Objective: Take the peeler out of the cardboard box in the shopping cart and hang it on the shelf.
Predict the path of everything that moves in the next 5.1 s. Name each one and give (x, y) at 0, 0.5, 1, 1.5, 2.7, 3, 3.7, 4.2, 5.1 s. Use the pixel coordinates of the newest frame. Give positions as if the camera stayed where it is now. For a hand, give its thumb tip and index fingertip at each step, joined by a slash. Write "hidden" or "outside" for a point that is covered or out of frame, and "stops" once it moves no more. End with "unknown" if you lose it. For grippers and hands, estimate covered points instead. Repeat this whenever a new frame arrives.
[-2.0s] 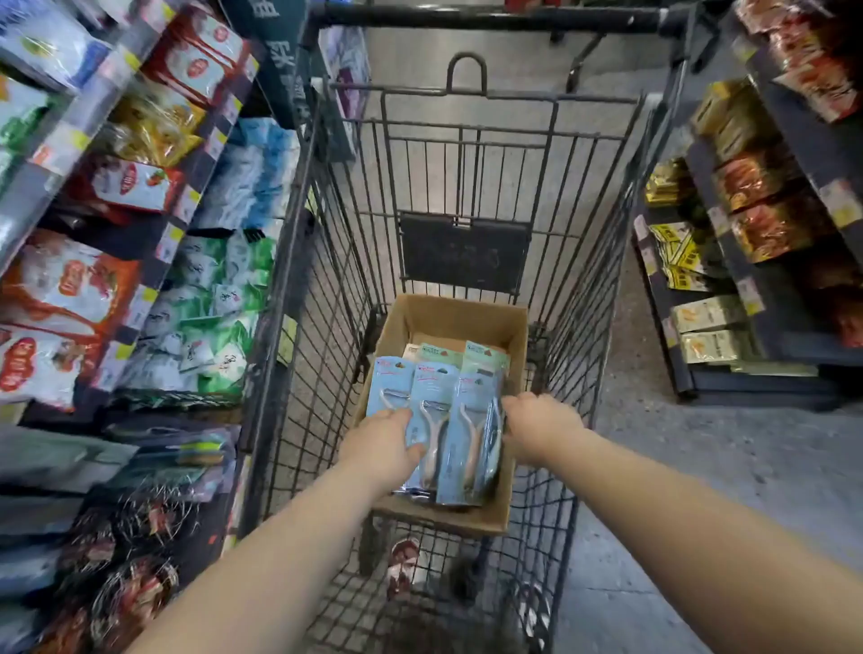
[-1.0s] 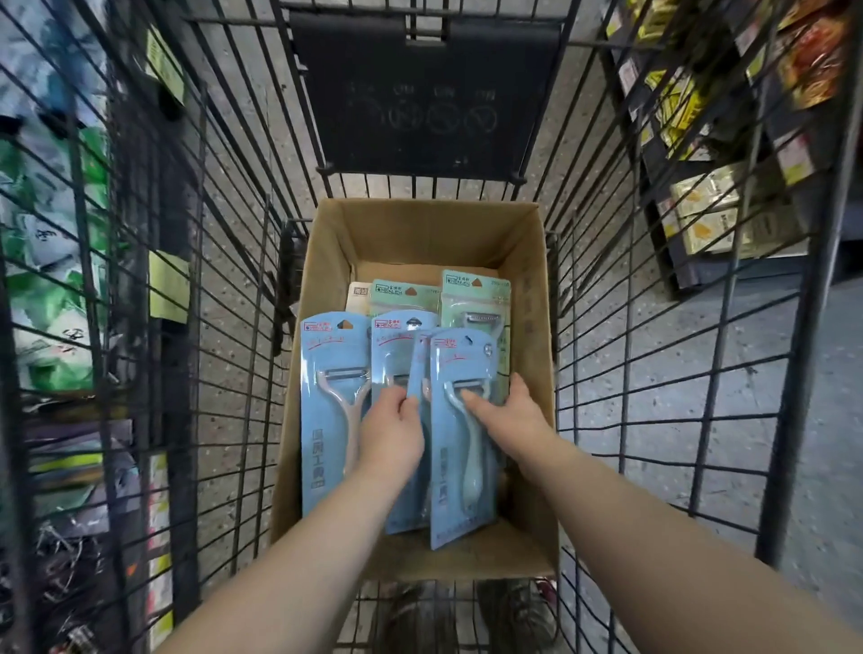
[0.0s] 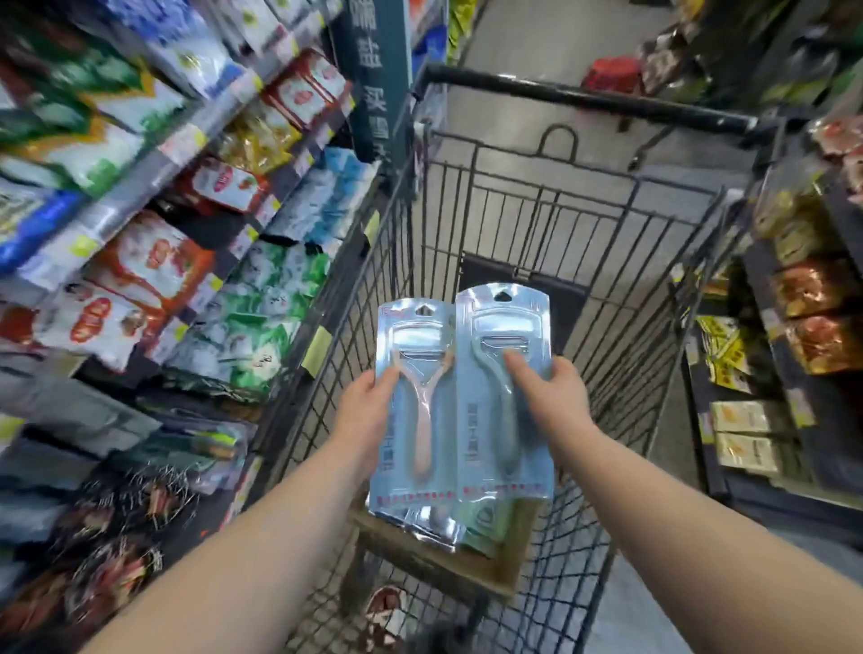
blue peeler in blue pack: (504, 394) (224, 477) hidden hidden hidden hidden hidden hidden hidden
pink peeler in blue pack: (417, 407) outside hidden hidden hidden hidden hidden hidden hidden
left hand: (401, 364)/(407, 381) outside unknown
right hand: (503, 353)/(518, 365) (100, 402)/(214, 368) unknown

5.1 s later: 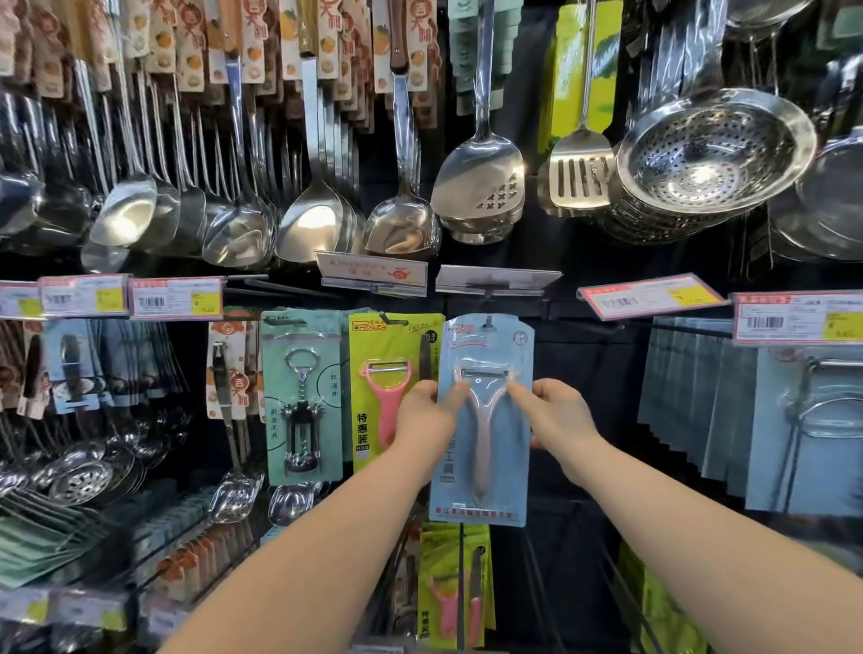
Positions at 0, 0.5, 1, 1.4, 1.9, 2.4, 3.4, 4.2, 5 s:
pink peeler in blue pack: (483, 419) (484, 399) (488, 388) stops
left hand: (468, 376)/(450, 386) (469, 379)/(439, 376) (643, 564)/(622, 470) outside unknown
right hand: (507, 378)/(516, 404) (508, 389)/(523, 392) (747, 611)/(766, 525) unknown

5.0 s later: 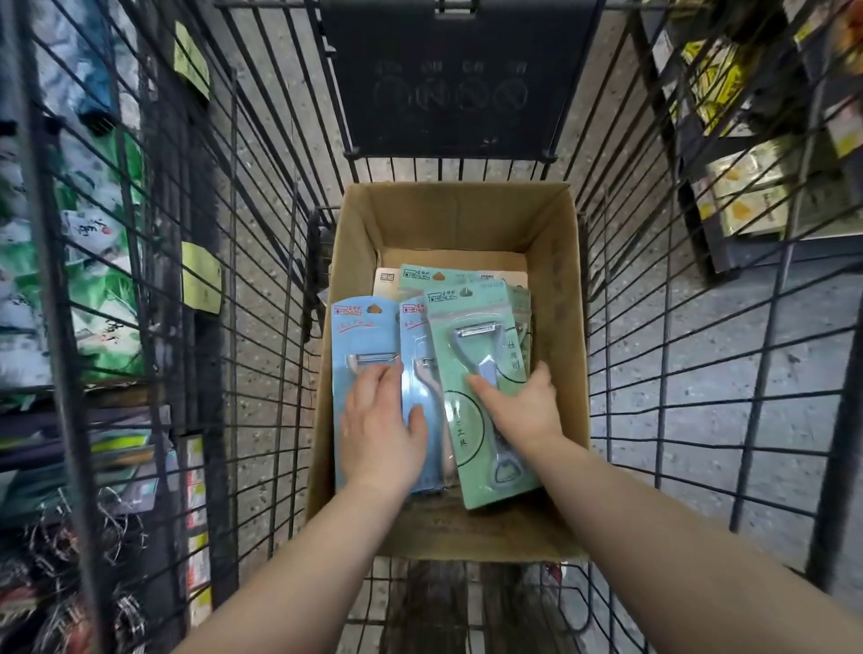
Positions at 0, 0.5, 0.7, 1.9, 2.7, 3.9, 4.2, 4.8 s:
pink peeler in blue pack: (421, 391) (421, 391) (433, 382) (217, 433) hidden hidden hidden hidden
gray-blue peeler in green pack: (484, 394) (490, 404) (490, 405) (530, 291) hidden hidden hidden hidden
pink peeler in blue pack: (367, 384) (359, 393) (338, 384) stops
left hand: (415, 405)/(393, 362) (436, 385)/(416, 369) (414, 394)/(400, 364) (44, 410)/(102, 401) unknown
right hand: (471, 374)/(531, 365) (482, 381)/(514, 386) (482, 380)/(517, 384) (471, 252)/(575, 199) unknown

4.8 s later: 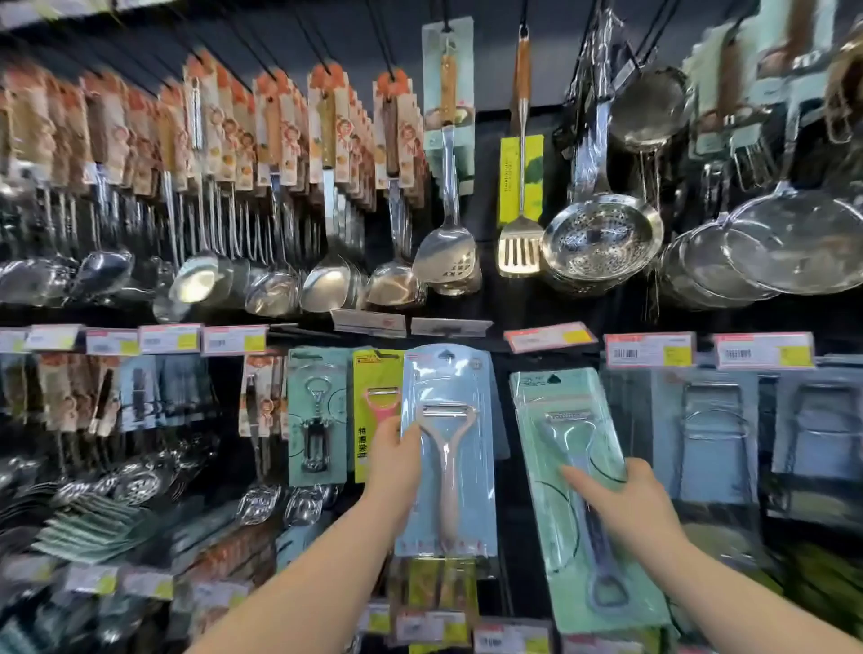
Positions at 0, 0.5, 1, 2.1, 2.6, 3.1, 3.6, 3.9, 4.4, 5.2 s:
pink peeler in blue pack: (446, 450) (446, 437) (446, 429) (456, 417) (486, 452) stops
gray-blue peeler in green pack: (584, 499) (574, 490) (566, 466) (540, 434) (523, 419) stops
left hand: (414, 423)/(420, 421) (425, 409)/(421, 403) (426, 416)/(422, 410) (431, 413)/(416, 415) (480, 447)/(464, 428) outside/(762, 610) unknown
right hand: (561, 468)/(603, 475) (547, 456)/(613, 457) (546, 438)/(612, 433) (521, 420)/(568, 423) (549, 462)/(581, 433) outside unknown

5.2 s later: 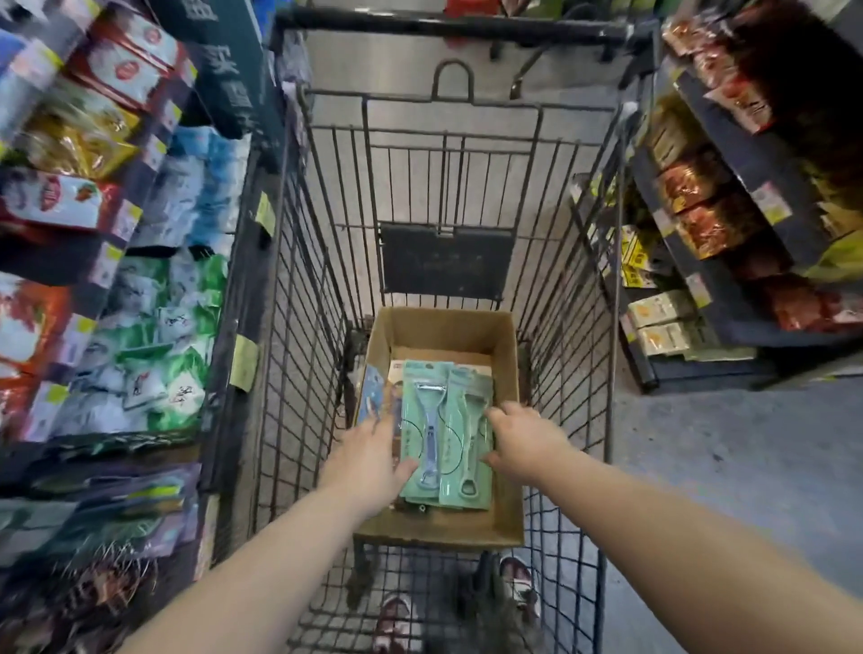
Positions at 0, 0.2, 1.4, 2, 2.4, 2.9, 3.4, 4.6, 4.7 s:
gray-blue peeler in green pack: (426, 432) (426, 432) (416, 429) (413, 416) (380, 362) outside hidden hidden hidden
pale green peeler in green pack: (469, 438) (469, 438) (456, 441) (467, 414) (468, 338) (217, 354) hidden hidden hidden
left hand: (417, 453)/(390, 409) (430, 453)/(403, 420) (423, 430)/(408, 424) (402, 420)/(405, 407) (360, 364)/(336, 353) outside unknown
right hand: (479, 451)/(486, 406) (466, 448)/(481, 416) (438, 435)/(486, 419) (449, 404)/(496, 386) (436, 328)/(490, 286) (76, 369)/(218, 202) unknown

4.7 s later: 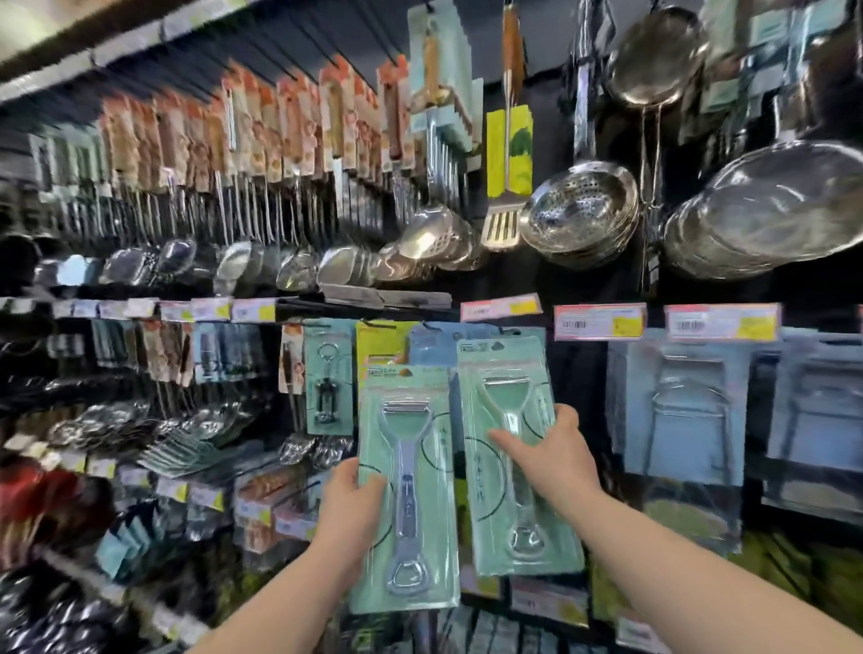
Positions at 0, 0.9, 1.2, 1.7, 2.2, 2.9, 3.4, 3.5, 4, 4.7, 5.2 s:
gray-blue peeler in green pack: (406, 485) (427, 440) (439, 432) (481, 432) (509, 430) (520, 410) (515, 386) (515, 386) (515, 386) hidden hidden
pale green peeler in green pack: (516, 454) (504, 416) (510, 411) hidden hidden hidden hidden hidden hidden hidden hidden
left hand: (379, 476)/(357, 452) (394, 422)/(382, 406) (406, 420)/(408, 410) (449, 426)/(456, 413) (478, 418)/(482, 409) (498, 398)/(489, 391) (509, 411)/(489, 387) (514, 429)/(502, 391) outside/(699, 558) unknown
right hand: (487, 427)/(549, 404) (480, 395)/(546, 384) (486, 394)/(543, 392) (489, 406)/(490, 415) (518, 400)/(519, 406) (532, 386)/(539, 396) (531, 405)/(551, 384) (536, 429)/(551, 394) outside unknown

